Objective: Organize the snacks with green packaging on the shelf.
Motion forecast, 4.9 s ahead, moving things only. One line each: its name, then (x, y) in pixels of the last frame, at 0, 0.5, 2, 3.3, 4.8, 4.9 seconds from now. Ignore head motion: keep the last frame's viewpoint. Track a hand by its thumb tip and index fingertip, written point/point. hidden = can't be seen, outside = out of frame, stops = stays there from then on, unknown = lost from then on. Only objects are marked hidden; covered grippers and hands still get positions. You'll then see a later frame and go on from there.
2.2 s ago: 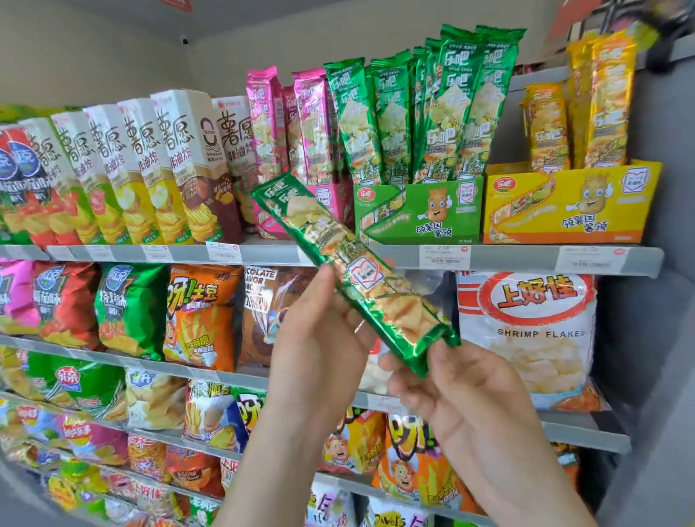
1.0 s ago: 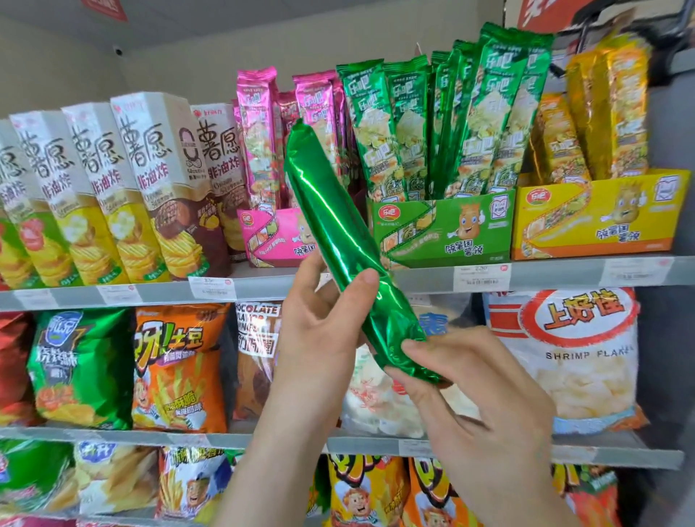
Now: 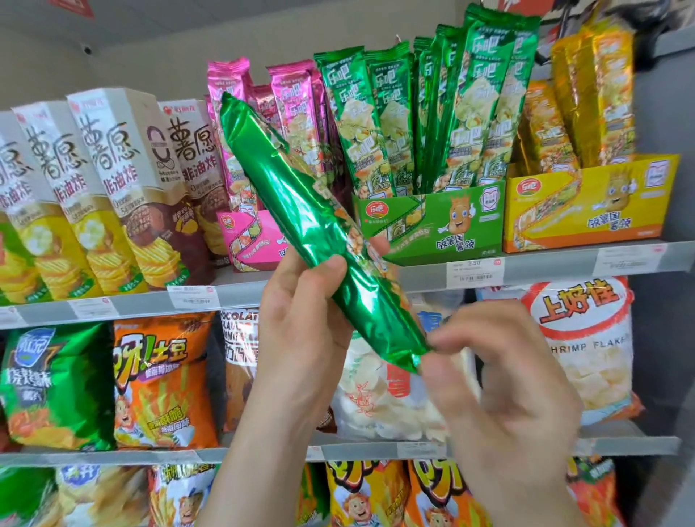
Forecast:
long green snack packet: (357, 235) (365, 222) (419, 136) (422, 125) stops
long green snack packet: (393, 130) (393, 130) (388, 139) (269, 113) (271, 277) (277, 277)

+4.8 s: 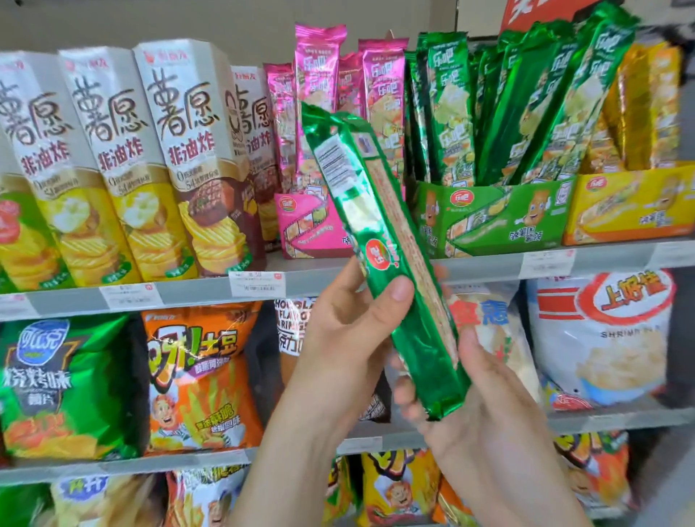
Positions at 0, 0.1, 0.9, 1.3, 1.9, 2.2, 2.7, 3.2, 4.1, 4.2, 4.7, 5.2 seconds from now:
long green snack packet: (386, 261) (390, 261) (374, 236) (392, 225) (396, 197) (396, 217) (460, 224) (496, 258) (537, 174) (576, 98) outside (478, 109)
left hand: (424, 287)/(419, 260) (422, 285)/(416, 263) (419, 233)/(363, 236) (429, 239)/(417, 237) (501, 330)/(463, 292) (443, 302)/(441, 295) (479, 390)/(460, 304) (480, 388)/(431, 291) (488, 319)/(472, 246) (505, 256)/(508, 186) (505, 40)/(453, 25) (460, 105)/(437, 66)
right hand: (478, 354)/(399, 329) (479, 358)/(399, 329) (446, 376)/(467, 302) (513, 344)/(440, 336) (532, 331)/(474, 328) (472, 326)/(450, 314) (459, 314)/(472, 273) (514, 212)/(578, 108) (596, 56)/(602, 1) outside outside (471, 18)/(508, 42)

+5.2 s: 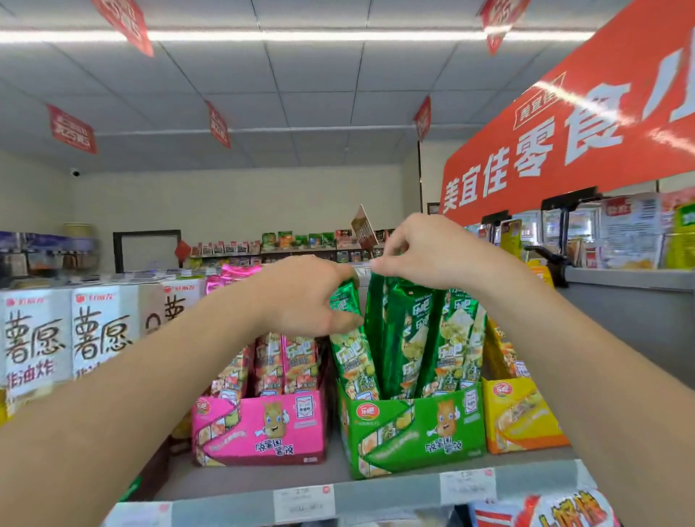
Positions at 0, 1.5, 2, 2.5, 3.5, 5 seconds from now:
long green snack packet: hidden hidden hidden (358, 350) (363, 330) (357, 472)
green cardboard snack display box: (415, 431) (423, 434) (403, 421) (424, 434) (440, 439) (440, 439)
left hand: (363, 319)/(349, 281) (405, 408)/(385, 404) (450, 414)/(440, 403) (353, 401)/(351, 378) (382, 344)/(359, 299) (318, 421)/(318, 375)
right hand: (362, 261)/(393, 278) (436, 317)/(439, 297) (437, 450)/(436, 398) (461, 414)/(471, 401) (391, 344)/(447, 251) outside

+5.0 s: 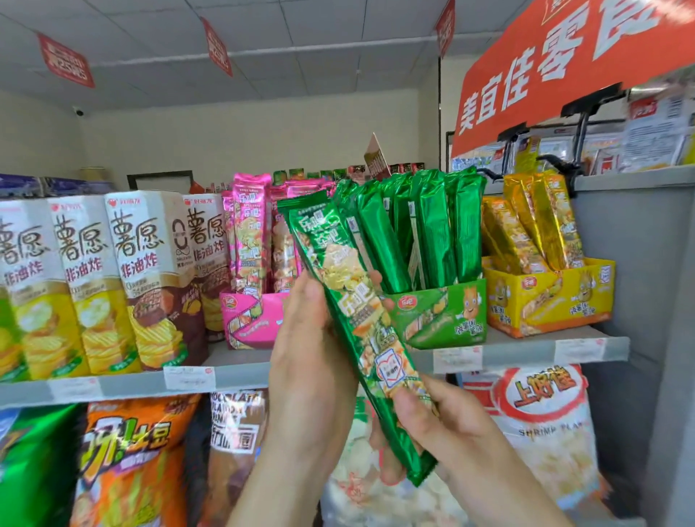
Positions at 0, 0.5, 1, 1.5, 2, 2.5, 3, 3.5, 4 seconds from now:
long green snack packet: (358, 331) (359, 383) (370, 373) (384, 345) (353, 351) (353, 330) (390, 306) (342, 332) (337, 300)
right hand: (400, 400)/(367, 393) (403, 447)/(356, 455) (445, 411)/(384, 398) (410, 423)/(425, 373) (433, 485)/(374, 422) (416, 464)/(418, 440) (419, 465)/(418, 435) (380, 509)/(400, 434) (391, 467)/(398, 442)

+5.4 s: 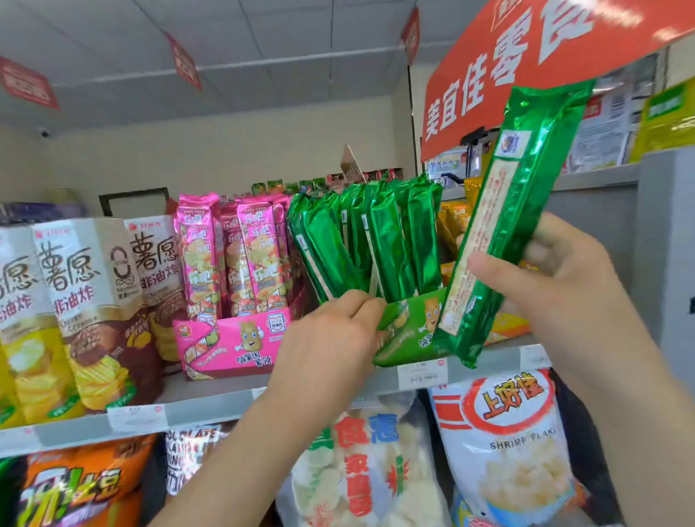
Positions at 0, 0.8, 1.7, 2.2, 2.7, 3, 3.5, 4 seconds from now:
long green snack packet: (505, 223) (323, 68) (338, 219) (380, 205) (428, 188) (460, 177) (408, 250) (412, 255)
long green snack packet: (425, 244) (425, 244) (425, 244) (425, 244) (404, 248) (394, 249) (376, 258) (358, 175)
green cardboard snack display box: (396, 331) (377, 336) stops
left hand: (380, 335)/(380, 310) (302, 226)/(298, 197) (326, 247)/(312, 198) unknown
right hand: (467, 257)/(476, 220) (289, 50)/outside (298, 185)/(316, 117) unknown

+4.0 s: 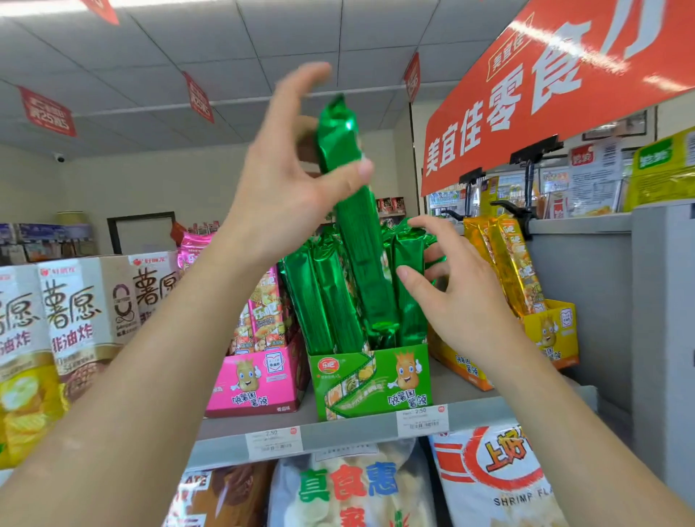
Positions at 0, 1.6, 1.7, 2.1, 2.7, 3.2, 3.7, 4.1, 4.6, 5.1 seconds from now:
long green snack packet: (412, 299) (393, 296) stops
long green snack packet: (358, 223) (323, 487) (306, 484) (307, 453) (263, 504) (293, 466) (305, 389) (242, 420) (229, 409) (254, 427)
left hand: (367, 165)/(334, 76) (265, 351)/(300, 337) (277, 363)/(313, 358) (322, 447)/(326, 428) (252, 476)/(295, 429) outside/(293, 444) outside/(296, 475) outside/(305, 478) (258, 510)/(292, 480) (261, 519)/(296, 514)

